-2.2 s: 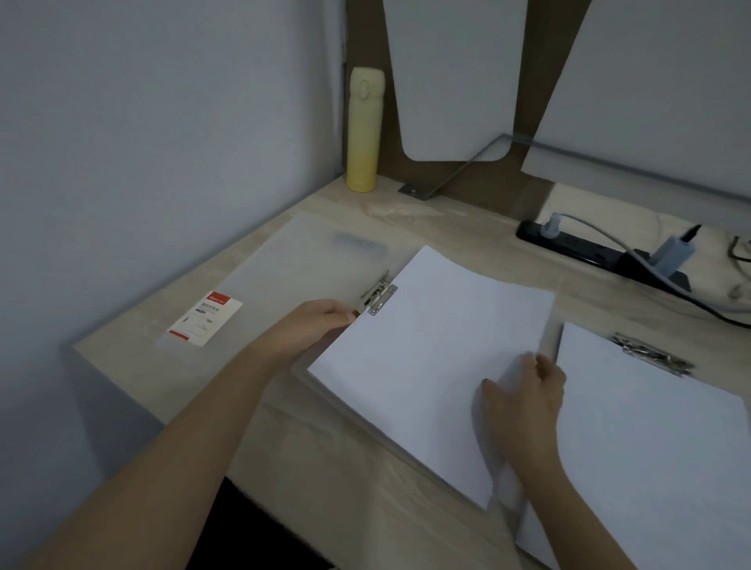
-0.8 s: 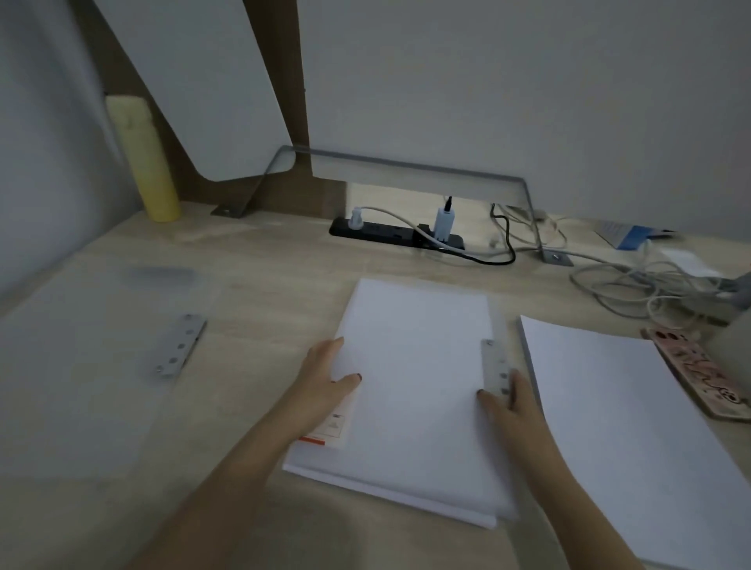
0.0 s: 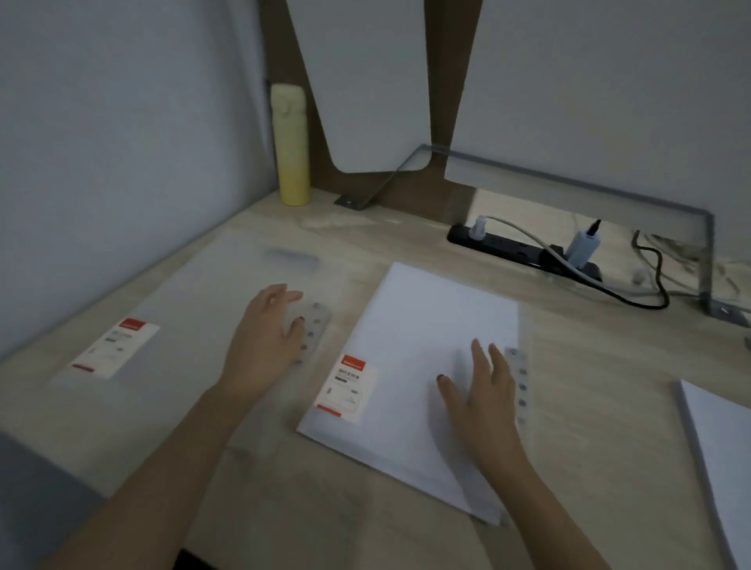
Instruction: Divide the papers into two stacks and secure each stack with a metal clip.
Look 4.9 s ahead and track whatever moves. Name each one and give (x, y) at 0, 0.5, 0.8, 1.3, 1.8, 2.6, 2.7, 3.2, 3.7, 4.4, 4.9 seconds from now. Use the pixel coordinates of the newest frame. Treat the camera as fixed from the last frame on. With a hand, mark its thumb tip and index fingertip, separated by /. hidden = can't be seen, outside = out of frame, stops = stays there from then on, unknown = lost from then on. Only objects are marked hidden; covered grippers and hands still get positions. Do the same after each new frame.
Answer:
translucent folder filled with clipped papers: (420, 382) (420, 382) (420, 382) (420, 382) (420, 382) (386, 362) (383, 361) (372, 352) stops
translucent folder with two metal clips: (199, 335) (236, 339) (215, 321) (324, 247) (601, 401) (581, 432) (587, 427) (578, 341) (489, 390) (455, 384) (460, 386)
left hand: (298, 316)/(298, 290) (163, 312)/(122, 327) (108, 287)/(82, 329) (168, 230)/(168, 285) (529, 353)/(513, 380) (480, 385)/(461, 339) (480, 387)/(465, 346) (503, 308)/(500, 312) (350, 312)/(352, 328) (303, 312)/(311, 324) (312, 253)/(307, 292)
right hand: (440, 371)/(476, 333) (276, 370)/(293, 331) (279, 360)/(294, 328) (420, 303)/(453, 253) outside (718, 489)/(708, 463) (722, 472)/(719, 440) (658, 300)/(601, 276) (487, 378)/(486, 348) (440, 382)/(445, 350) (438, 380)/(441, 375)

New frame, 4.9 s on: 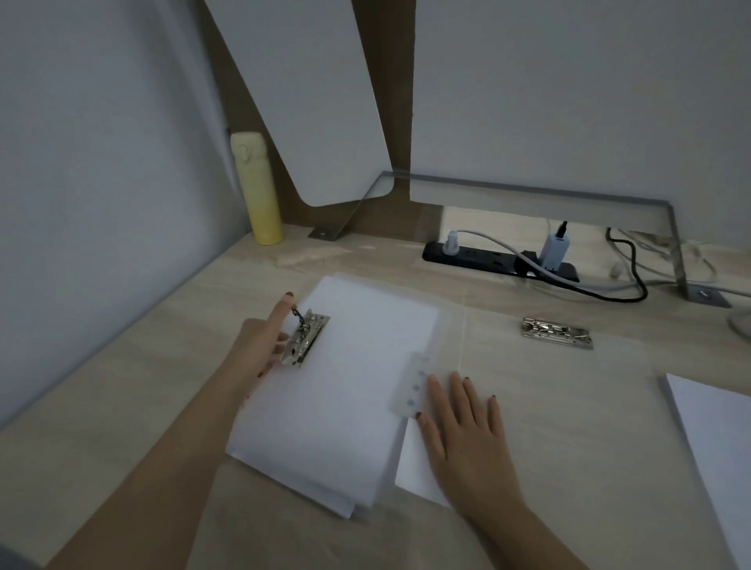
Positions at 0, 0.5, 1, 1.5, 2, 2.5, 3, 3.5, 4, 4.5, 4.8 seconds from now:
stack of white paper: (718, 458) (718, 458) (718, 458) (718, 458) (718, 458) (718, 458) (718, 458) (718, 458) outside outside outside
left hand: (288, 294)/(288, 333) (336, 308)/(321, 289) (499, 364)/(480, 361) (499, 362)/(482, 350) (500, 375)/(484, 358) (515, 371)/(497, 332) outside/(709, 446) (730, 463)/(720, 455) (732, 463)/(737, 460) (740, 450)/(749, 457) outside
right hand: (428, 408)/(434, 400) (433, 406)/(428, 408) (532, 350)/(540, 323) (529, 333)/(525, 324) (618, 323)/(618, 312) outside/(737, 404) outside outside outside outside outside

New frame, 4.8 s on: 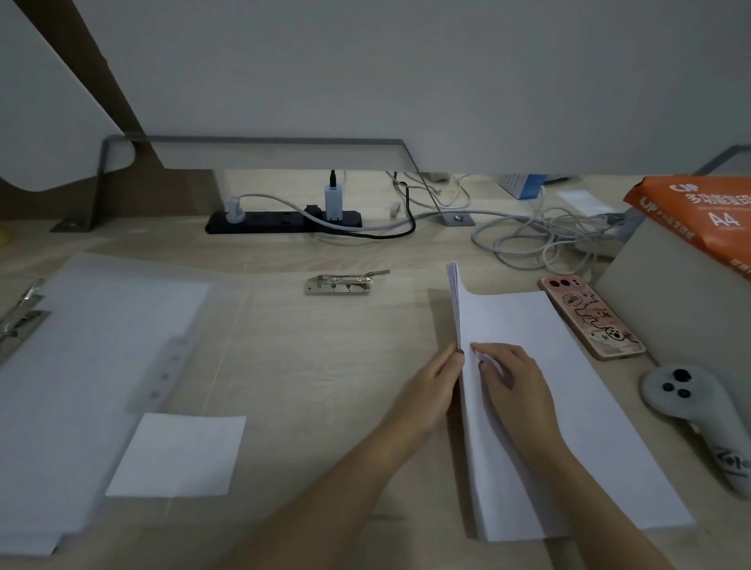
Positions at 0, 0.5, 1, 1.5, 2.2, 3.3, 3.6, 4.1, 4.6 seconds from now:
stack of white paper: (546, 405) (551, 410) (551, 411) (532, 411) (524, 411) stops
left hand: (470, 351)/(477, 339) (478, 360)/(477, 326) (478, 361)/(475, 326) (480, 365)/(477, 338) (458, 366)/(437, 320) (441, 363)/(447, 334) (438, 361)/(437, 325) (442, 361)/(437, 323) (446, 359)/(437, 320)
right hand: (486, 361)/(470, 344) (475, 351)/(458, 348) (482, 350)/(460, 347) (483, 358)/(472, 385) (487, 363)/(487, 392) (484, 360)/(482, 392) stops

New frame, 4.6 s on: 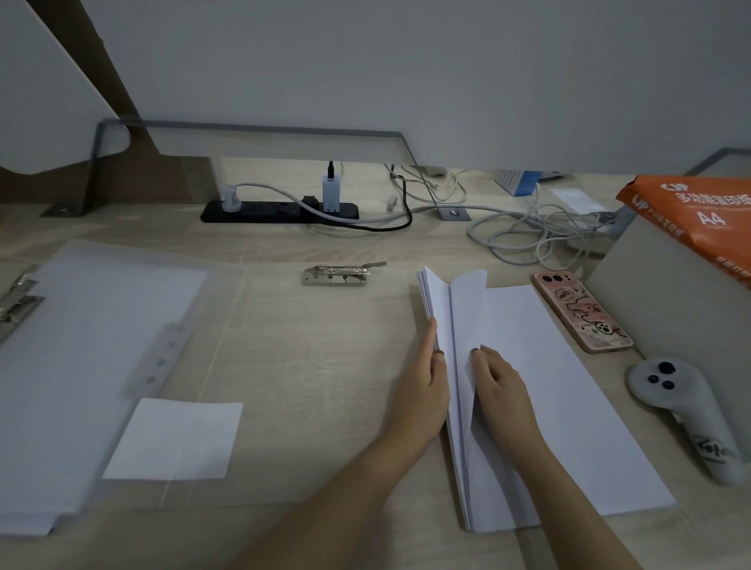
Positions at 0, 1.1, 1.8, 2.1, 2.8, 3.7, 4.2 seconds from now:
stack of white paper: (516, 403) (515, 402) (459, 402) (443, 366) stops
stack of white paper: (547, 395) (539, 396) (541, 395) (537, 396) (384, 367) (312, 385) (319, 383)
left hand: (441, 348)/(433, 311) (451, 351)/(458, 330) (463, 362)/(448, 319) (500, 366)/(475, 338) (327, 349)/(327, 321) (231, 342)/(222, 362) (233, 330)/(233, 339)
right hand: (476, 352)/(474, 383) (461, 338)/(452, 338) (472, 345)/(466, 373) (494, 337)/(460, 350) (462, 321)/(478, 312) (397, 348)/(396, 356) (396, 333)/(399, 331)

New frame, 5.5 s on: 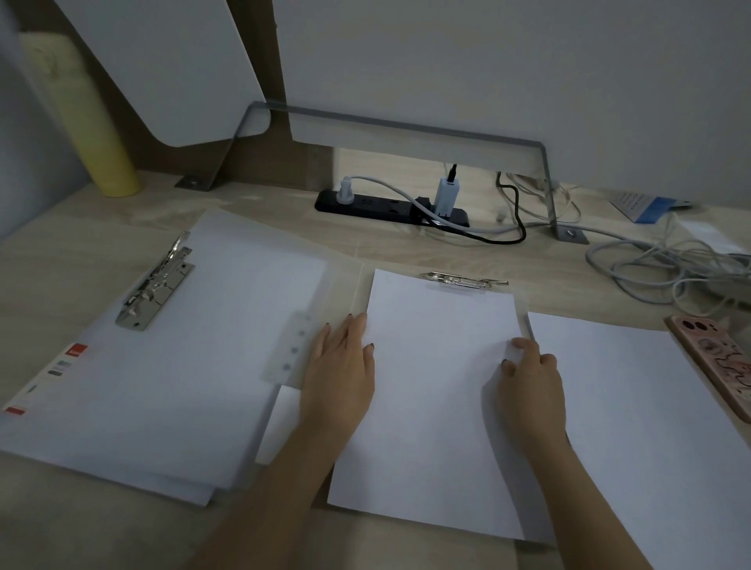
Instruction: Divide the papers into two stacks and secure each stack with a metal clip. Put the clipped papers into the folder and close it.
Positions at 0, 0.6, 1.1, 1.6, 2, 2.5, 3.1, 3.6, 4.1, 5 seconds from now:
stack of white paper: (645, 435) (645, 435) (645, 435) (645, 435) (645, 435) (645, 435) (645, 435) (718, 488) outside (589, 467)
left hand: (367, 337)/(364, 306) (371, 353)/(374, 343) (376, 350)/(371, 339) (376, 351)/(373, 337) (384, 379)/(369, 353) (401, 426)/(384, 384) (440, 424)/(427, 368) (613, 488)/(574, 409) (591, 468)/(572, 407) (414, 285)/(389, 235)
right hand: (512, 363)/(517, 339) (522, 383)/(506, 366) (491, 288)/(493, 270) (457, 297)/(434, 258) (433, 306)/(425, 276) (445, 311)/(436, 279) (603, 373)/(610, 346) (745, 441)/(731, 444) outside/(744, 407) (603, 298)/(602, 251)

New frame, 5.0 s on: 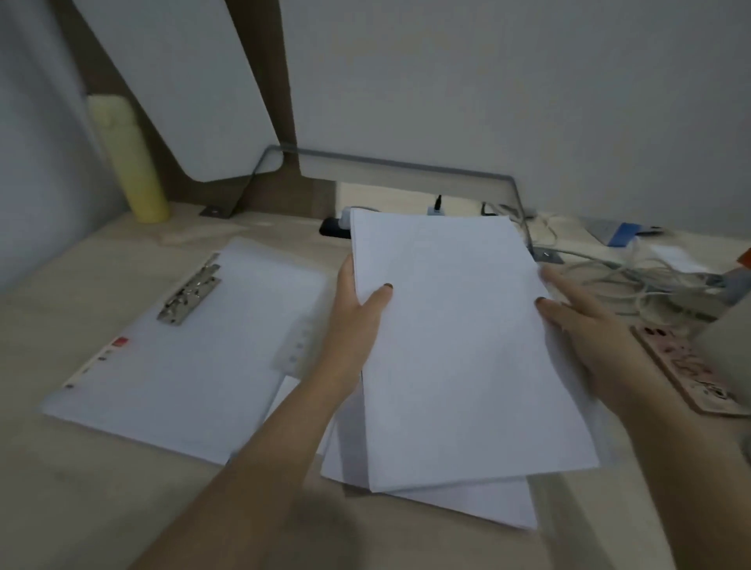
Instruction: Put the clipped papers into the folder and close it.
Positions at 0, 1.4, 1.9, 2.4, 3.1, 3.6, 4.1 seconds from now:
translucent folder with two metal clips: (311, 370) (328, 397) (338, 432) (339, 417) (342, 399) stops
stack of white paper: (464, 347) (209, 340) (215, 347) (211, 354) stops
left hand: (391, 282)/(372, 245) (149, 338)/(166, 322) (150, 358)/(163, 342) (150, 361)/(162, 346) (174, 297)/(192, 294) (160, 295)/(173, 311) (154, 308)/(171, 352)
right hand: (539, 292)/(540, 257) (316, 330)/(314, 322) (328, 335)/(321, 328) (314, 332)/(316, 323) (310, 341)/(316, 330) (313, 340)/(321, 329) (315, 340)/(321, 324)

